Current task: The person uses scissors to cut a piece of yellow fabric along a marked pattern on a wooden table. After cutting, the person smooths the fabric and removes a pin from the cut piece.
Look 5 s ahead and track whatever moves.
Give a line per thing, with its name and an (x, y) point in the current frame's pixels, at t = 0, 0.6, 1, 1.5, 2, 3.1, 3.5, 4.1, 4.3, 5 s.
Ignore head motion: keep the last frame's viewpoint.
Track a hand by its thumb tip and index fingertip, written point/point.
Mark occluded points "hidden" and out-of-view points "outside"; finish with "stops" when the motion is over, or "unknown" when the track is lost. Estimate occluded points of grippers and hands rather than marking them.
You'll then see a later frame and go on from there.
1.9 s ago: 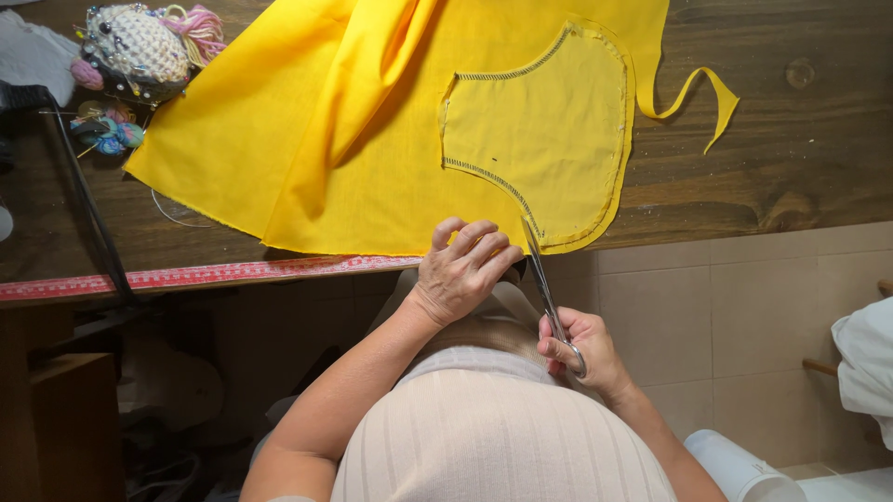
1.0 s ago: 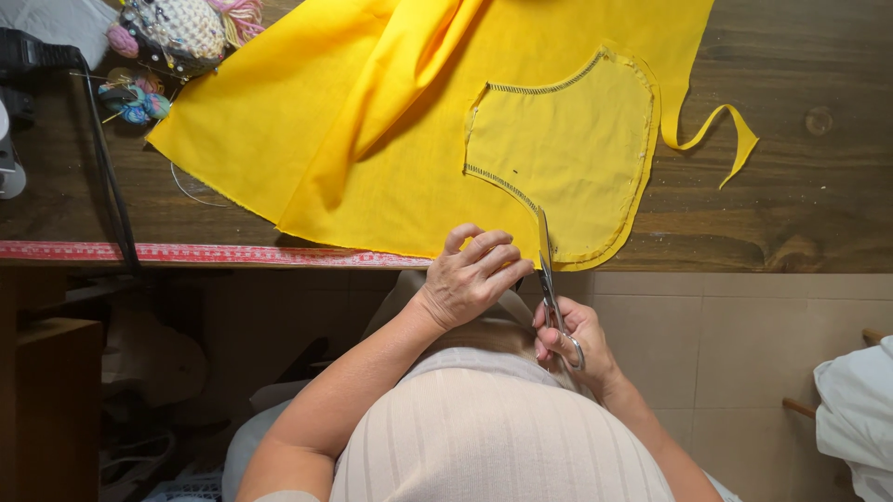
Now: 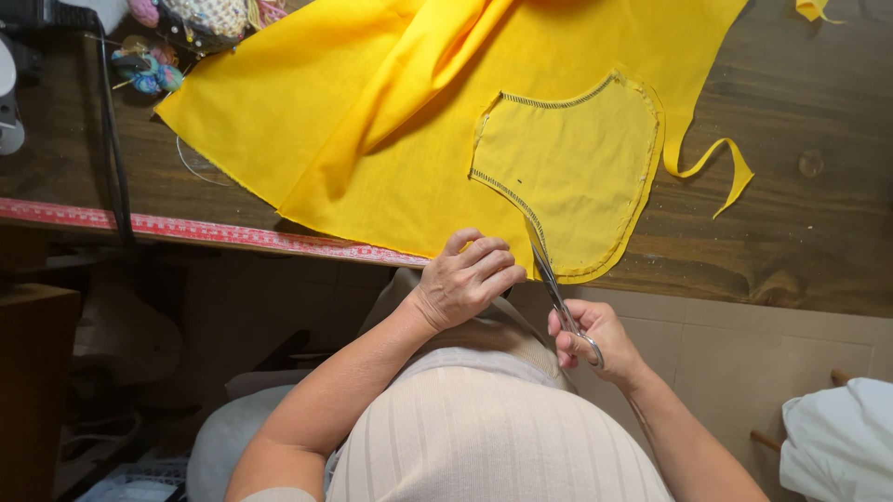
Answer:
metal scissors: (555, 290) (556, 277) (558, 273) (556, 255) (557, 253) (542, 219) (540, 213) (524, 204) (521, 202) (512, 199)
large yellow fabric: (426, 91) (426, 91) (426, 91) (426, 91) (426, 91) (426, 91) (426, 91) (426, 91) (426, 91) (451, 50)
left hand: (525, 268)/(519, 271) (515, 265)/(516, 271) (514, 265)/(509, 271) (511, 267)/(512, 267) (501, 266)/(503, 269) (503, 265)/(501, 262) (502, 263)/(501, 263) (501, 257)/(499, 261) (500, 257)/(498, 260) (364, 223)/(370, 219)
right hand: (553, 341)/(552, 335) (559, 318)/(549, 319) (557, 322)/(564, 321) (575, 299)/(558, 295) (567, 304)/(570, 300) (569, 262)/(565, 254) (564, 262)/(570, 252) (548, 249)/(557, 239) (543, 248)/(552, 238) (531, 244)/(538, 233)

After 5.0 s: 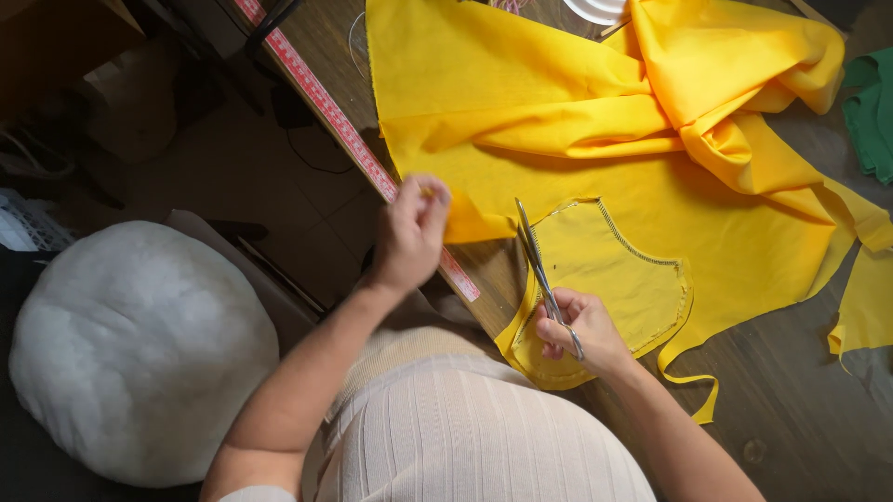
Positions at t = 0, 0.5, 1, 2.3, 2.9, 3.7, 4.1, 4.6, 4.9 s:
metal scissors: (544, 282) (613, 333) (602, 319) (476, 245) (491, 233) (520, 216) (536, 207) (551, 206) (559, 201)
large yellow fabric: (617, 146) (623, 125) (605, 118) (608, 132) (608, 131) (616, 132) stops
left hand: (438, 198)/(444, 199) (546, 247)/(579, 216) (489, 213)/(531, 219) (504, 192)/(505, 182) (504, 192)/(504, 182) (500, 190)/(500, 179) stops
right hand: (529, 325)/(538, 323) (560, 334)/(598, 339) (546, 313)/(567, 346) (438, 232)/(425, 248) (453, 212)/(437, 236) (493, 197)/(472, 222) (505, 184)/(486, 210) (523, 185)/(503, 208) (539, 176)/(513, 200)

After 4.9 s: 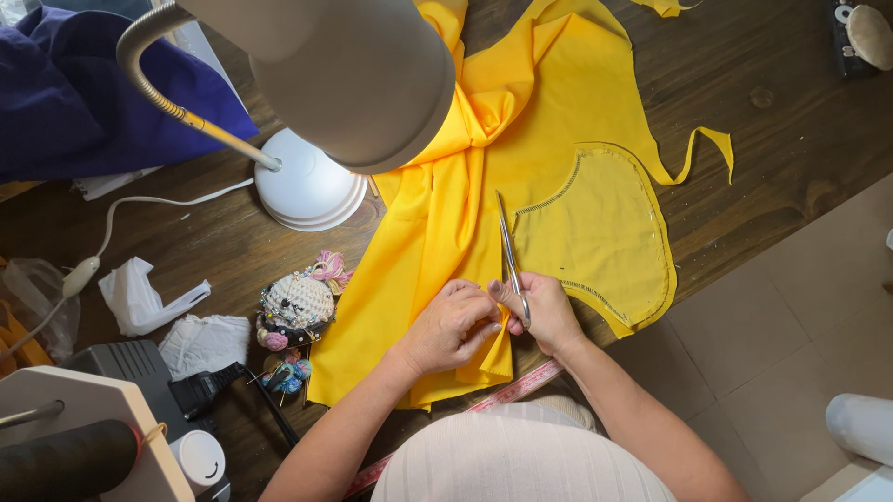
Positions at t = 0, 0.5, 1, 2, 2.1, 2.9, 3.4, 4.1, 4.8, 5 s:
metal scissors: (512, 262) (543, 295) (679, 220) (641, 105) (646, 107) (611, 133) (613, 113) (562, 87) (567, 89) (569, 90)
large yellow fabric: (462, 199) (474, 178) stops
yellow pattern piece with stitched edges: (601, 240) (601, 240) (599, 241) (584, 243) stops
left hand: (502, 325)/(491, 325) (498, 323)/(491, 320) (645, 289)/(606, 231) (647, 194)/(580, 186) (649, 193)/(581, 185) (647, 193)/(578, 188) (646, 195)/(578, 188) (643, 195)/(569, 198) stops
right hand: (489, 278)/(503, 300) (532, 335)/(545, 340) (684, 276)/(699, 252) (682, 106)/(672, 114) (685, 106)/(675, 114) (643, 152)/(643, 146) (653, 113)/(636, 116) (611, 61)/(586, 74) (617, 64)/(586, 53) (619, 70)/(594, 64)

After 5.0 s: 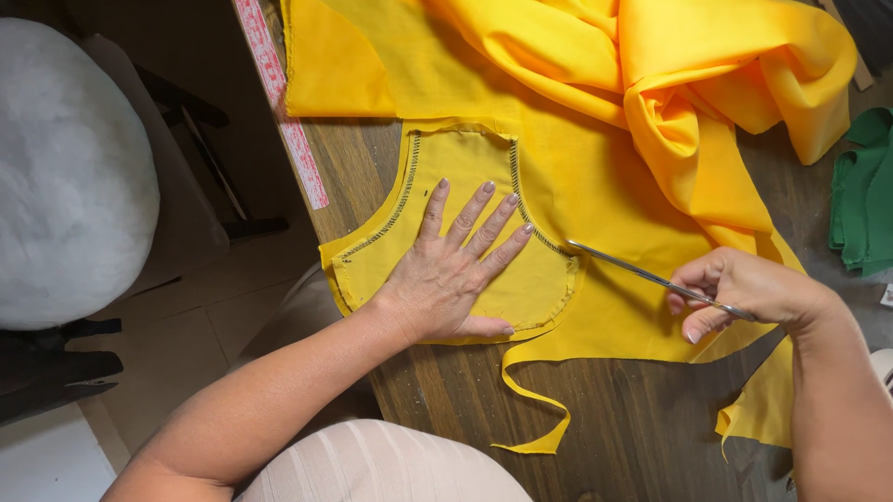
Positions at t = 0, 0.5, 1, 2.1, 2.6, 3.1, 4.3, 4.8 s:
metal scissors: (664, 282) (651, 278) (646, 273) (625, 276) (615, 277) (603, 275) (585, 274) (569, 262)
left hand: (511, 334)/(530, 228) (510, 337)/(523, 227) (510, 337)/(517, 223) (510, 339)/(515, 220) (508, 337)/(512, 219) (509, 337)/(508, 215) (513, 241)/(500, 149) (516, 242)/(499, 149)
right hand: (679, 345)/(692, 318) (672, 336)/(661, 315) (664, 331)/(672, 308) (633, 332)/(664, 308) (621, 335)/(633, 315) (606, 333)/(630, 317) (579, 330)/(587, 303) (555, 316)/(564, 289)

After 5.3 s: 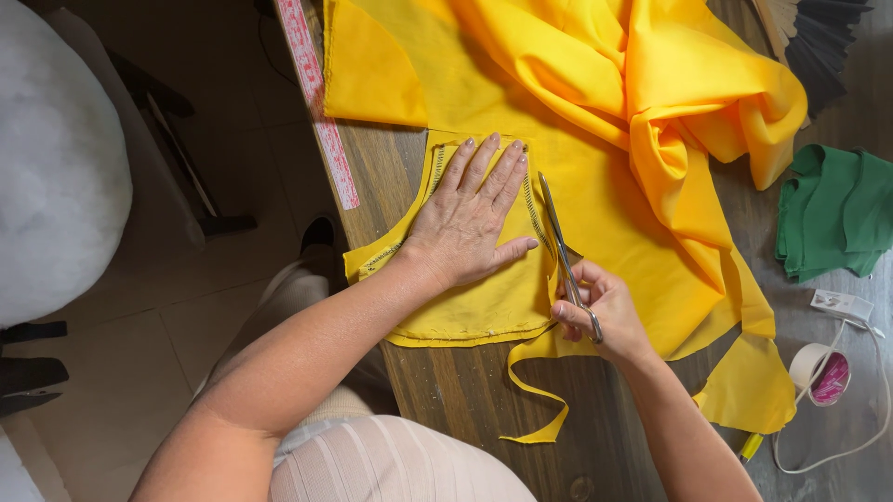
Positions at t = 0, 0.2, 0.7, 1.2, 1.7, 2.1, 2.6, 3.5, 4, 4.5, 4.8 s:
metal scissors: (567, 261) (561, 251) (558, 254) (553, 237) (548, 221) (547, 220) (546, 200) (595, 340) (665, 410) (650, 496) (638, 480)
large yellow fabric: (601, 123) (601, 123) (601, 123) (601, 123) (601, 123) (601, 123) (601, 123) (601, 123) (597, 175) (607, 177) (629, 166)
yellow pattern piece with stitched edges: (467, 252) (467, 252) (467, 252) (467, 252) (467, 252) (467, 252) (467, 252) (451, 281) (466, 334) (466, 343) (466, 343)
left hand: (537, 245)/(523, 161) (538, 246)/(523, 161) (528, 228)/(524, 160) (532, 230)/(523, 161) (532, 232)/(524, 160) (534, 233)/(523, 159) (533, 232)/(526, 158) (510, 291)/(506, 200) (524, 386)/(567, 303) (440, 220)/(473, 124) (517, 42)/(512, 41)
right hand: (549, 308)/(559, 291) (542, 294)/(552, 281) (538, 295)/(548, 286) (530, 269)/(538, 268) (525, 246)/(530, 252) (520, 245)/(527, 251) (527, 219)/(525, 244) (561, 372)/(579, 375) (618, 429)/(652, 444) outside outside/(607, 500)

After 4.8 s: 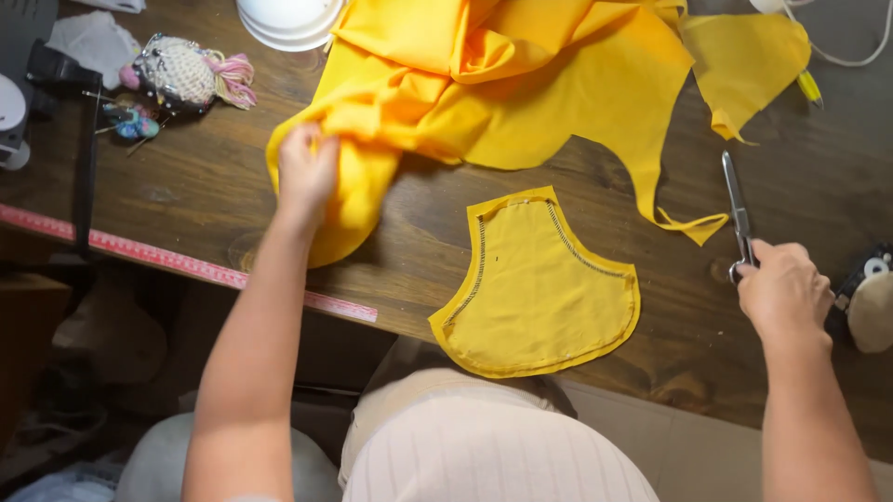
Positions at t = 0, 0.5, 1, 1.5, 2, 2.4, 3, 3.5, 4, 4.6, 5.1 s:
yellow pattern piece with stitched edges: (532, 290) (536, 292) (510, 279) (511, 278) (516, 277) (525, 264) (524, 262) (521, 260) (521, 260) (521, 260) (514, 263)
left hand: (329, 141)/(326, 144) (543, 319)/(525, 241) (552, 258)/(547, 215) (563, 263)/(551, 206) (560, 271)/(548, 198) (566, 281)/(557, 218) (531, 324)/(512, 248) (500, 311)/(485, 246) (534, 304)/(516, 237) (458, 243)/(435, 241) (440, 256)/(423, 219)
right hand: (743, 267)/(746, 258) (529, 336)/(558, 269) (568, 293)/(573, 269) (564, 214)/(560, 196) (569, 219)/(562, 194) (575, 230)/(576, 201) (603, 283)/(605, 256) (572, 328)/(612, 298) (591, 230)/(599, 212) (541, 266)/(552, 246) (551, 189)/(555, 184)

